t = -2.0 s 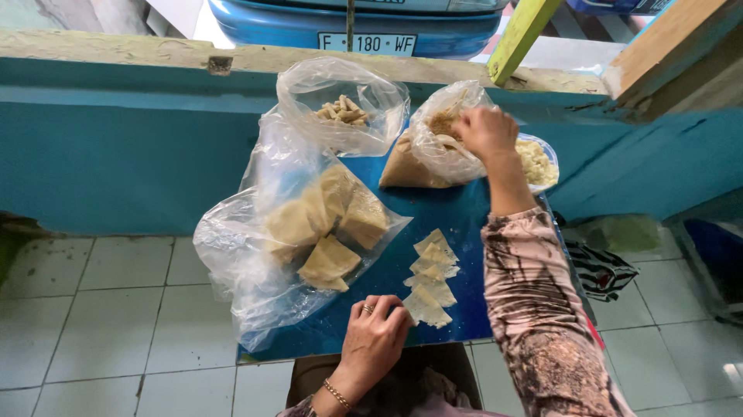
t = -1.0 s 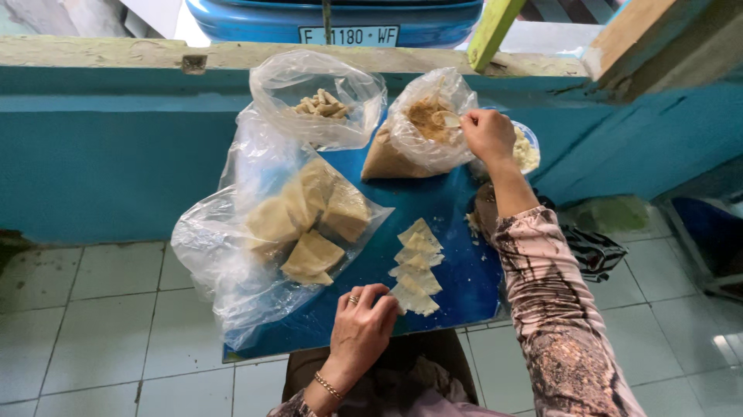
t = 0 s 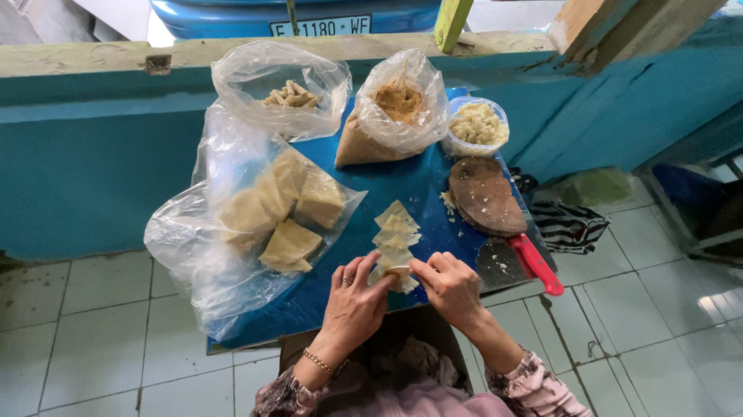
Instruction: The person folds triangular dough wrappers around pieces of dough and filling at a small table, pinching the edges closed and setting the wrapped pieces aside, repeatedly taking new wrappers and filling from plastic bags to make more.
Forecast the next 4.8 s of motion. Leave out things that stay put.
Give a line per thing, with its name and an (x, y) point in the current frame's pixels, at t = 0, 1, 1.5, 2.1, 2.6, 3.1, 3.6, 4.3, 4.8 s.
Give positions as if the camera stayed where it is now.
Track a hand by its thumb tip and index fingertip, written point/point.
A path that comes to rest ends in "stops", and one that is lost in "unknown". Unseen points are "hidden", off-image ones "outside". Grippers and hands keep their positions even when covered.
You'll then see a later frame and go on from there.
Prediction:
small white plastic spoon: (398, 270) (428, 110) (412, 120) stops
left hand: (380, 297)/(393, 275) (369, 288)/(357, 281) (367, 282)/(358, 280) (377, 289)/(366, 282) (372, 286)/(364, 283) (376, 283)/(365, 282) (380, 281)/(371, 280) (388, 279)/(378, 279) (393, 295)/(391, 290)
right hand: (416, 273)/(410, 262) (440, 107)/(444, 106) (408, 277)/(418, 270) (404, 283)/(411, 269) (400, 295)/(395, 280) (399, 294)/(394, 281) (410, 302)/(392, 280) (414, 302)/(397, 281) (409, 307)/(401, 291)

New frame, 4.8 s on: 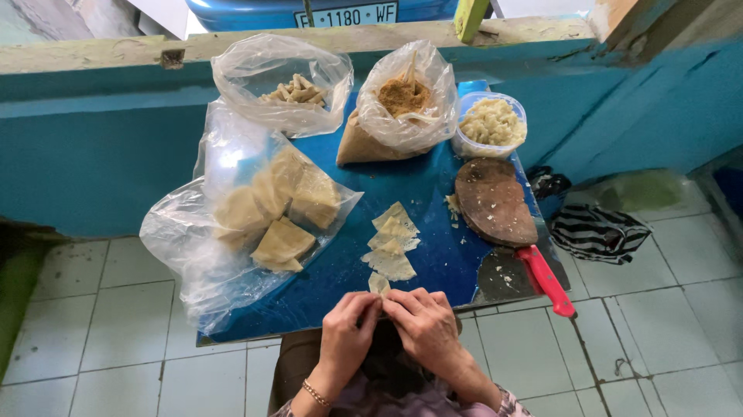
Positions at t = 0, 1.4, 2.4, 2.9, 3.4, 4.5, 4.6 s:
triangular dough wrapper: (378, 286) (365, 299) (366, 306) (362, 304) (355, 290) (385, 244) hidden
left hand: (377, 303)/(374, 298) (365, 311)/(362, 311) (363, 311)/(358, 312) (360, 314)/(359, 311) (357, 295)/(355, 291) (361, 288)/(366, 273) (370, 287)/(371, 280)
right hand: (392, 318)/(384, 301) (377, 310)/(376, 302) (372, 310)/(375, 307) (373, 310)/(371, 303) (361, 312)/(360, 282) (393, 248)/(391, 240) (438, 209)/(433, 199)

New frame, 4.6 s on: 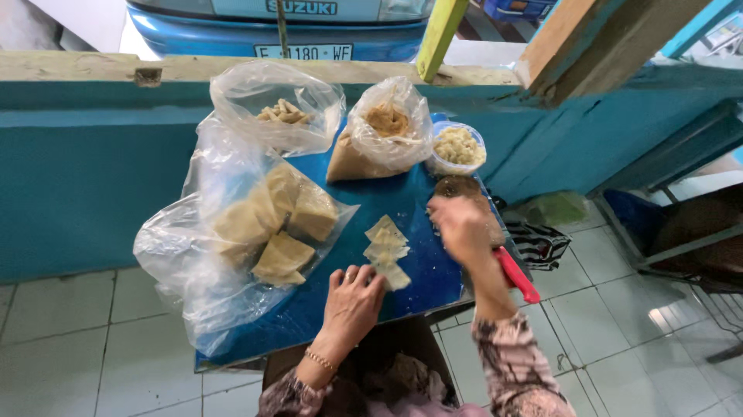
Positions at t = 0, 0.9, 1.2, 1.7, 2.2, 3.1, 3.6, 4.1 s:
small white plastic spoon: (401, 140) (401, 140) (401, 140) (393, 137) (406, 125) (394, 282) (393, 285) (392, 127)
triangular dough wrapper: (392, 276) (387, 283) (380, 287) (380, 288) (381, 286) (389, 289) (384, 289) (382, 288)
left hand: (381, 289)/(381, 282) (380, 304)/(380, 296) (378, 314)/(378, 300) (374, 311)/(375, 303) (374, 311)/(375, 301) (375, 304)/(384, 282) (361, 294)/(358, 286) (368, 296)/(356, 288)
right hand: (435, 214)/(430, 206) (428, 238)/(409, 232) (412, 280)/(387, 265) (400, 138)/(400, 127) (416, 120)/(415, 122) (418, 287)/(409, 274) (425, 286)/(410, 271) (394, 136)/(399, 115)

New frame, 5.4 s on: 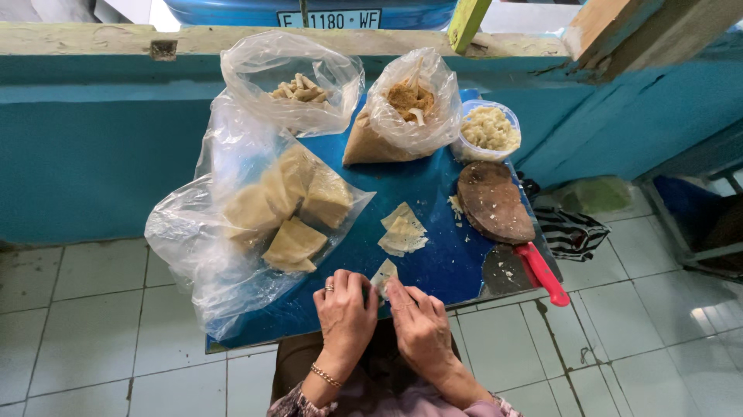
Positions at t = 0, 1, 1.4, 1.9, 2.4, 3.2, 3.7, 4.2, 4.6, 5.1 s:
triangular dough wrapper: (384, 278) (394, 277) (389, 275) (390, 272) (390, 277) (394, 284) (393, 286) (396, 278) (388, 274) (310, 96)
left hand: (375, 287)/(365, 286) (390, 292)/(386, 285) (388, 297)/(390, 289) (383, 302)/(382, 280) (389, 289)/(386, 287) (386, 288)/(383, 286) (386, 295)/(387, 295) (389, 285)/(389, 280) (389, 274)/(384, 275) (381, 271)/(381, 247)
right hand: (398, 309)/(392, 283) (403, 301)/(398, 291) (400, 300)/(399, 288) (400, 299)/(392, 287) (399, 287)/(401, 282) (403, 292)/(401, 285) (401, 291)/(401, 288) (405, 287)/(398, 275) (394, 286)/(392, 271) (331, 113)/(320, 95)

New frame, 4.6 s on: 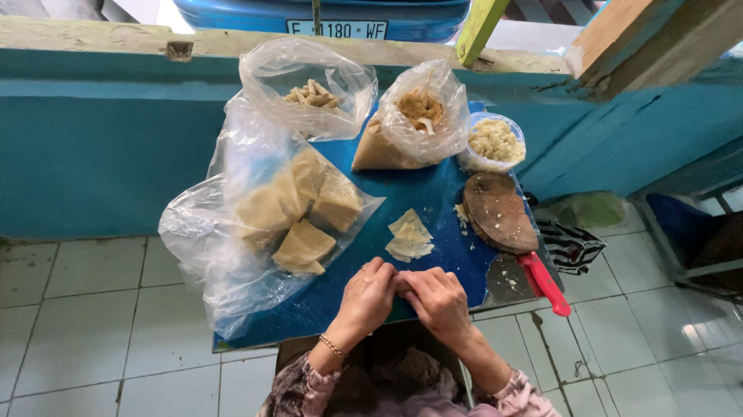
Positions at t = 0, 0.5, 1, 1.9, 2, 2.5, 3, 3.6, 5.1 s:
small white plastic spoon: (426, 125) (426, 125) (426, 124) (445, 129) (441, 142) (414, 262) (414, 263) (435, 112) (432, 126)
triangular dough wrapper: (397, 278) (329, 102) hidden hidden hidden hidden hidden hidden hidden
triangular dough wrapper: (409, 248) (410, 246) (403, 261) (406, 270) (406, 270) (410, 273) (409, 272) (406, 273) (402, 270)
left hand: (398, 279)/(393, 280) (391, 275)/(392, 251) (392, 289)/(391, 275) (396, 293)/(396, 278) (394, 292)/(395, 279) (395, 288)/(406, 267) (402, 292)/(407, 274) (394, 284)/(379, 276) (391, 283)/(381, 274)
right hand: (403, 291)/(402, 276) (348, 118)/(339, 101) (409, 99)/(417, 96) (456, 127)/(456, 123) (455, 150)/(453, 146) (434, 266)/(427, 256) (436, 266)/(428, 255) (442, 113)/(442, 107) (421, 289)/(414, 267)

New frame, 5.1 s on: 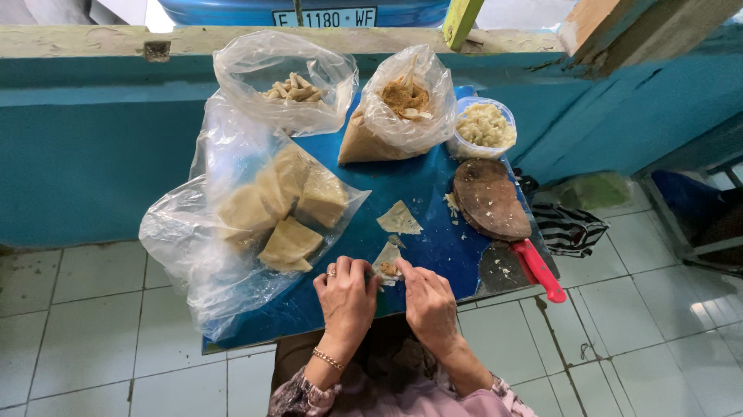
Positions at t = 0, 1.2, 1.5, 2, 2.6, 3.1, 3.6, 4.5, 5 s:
triangular dough wrapper: (388, 264) (402, 260) (402, 258) (397, 260) (392, 274) (390, 271) (392, 274) stops
left hand: (378, 277)/(368, 269) (389, 263)/(378, 260) (396, 269)/(391, 261) (392, 284)/(395, 276) (393, 292)/(388, 290) (387, 288)/(389, 285) (384, 288)/(383, 284) (382, 289)/(389, 279) (383, 288)/(391, 285)
right hand: (408, 282)/(400, 260) (416, 296)/(407, 270) (415, 295)/(407, 272) (411, 285)/(403, 263) (398, 288)/(399, 285) (398, 282)/(400, 278) (399, 290)/(394, 282) (398, 280)/(397, 276) (481, 146)/(479, 140)

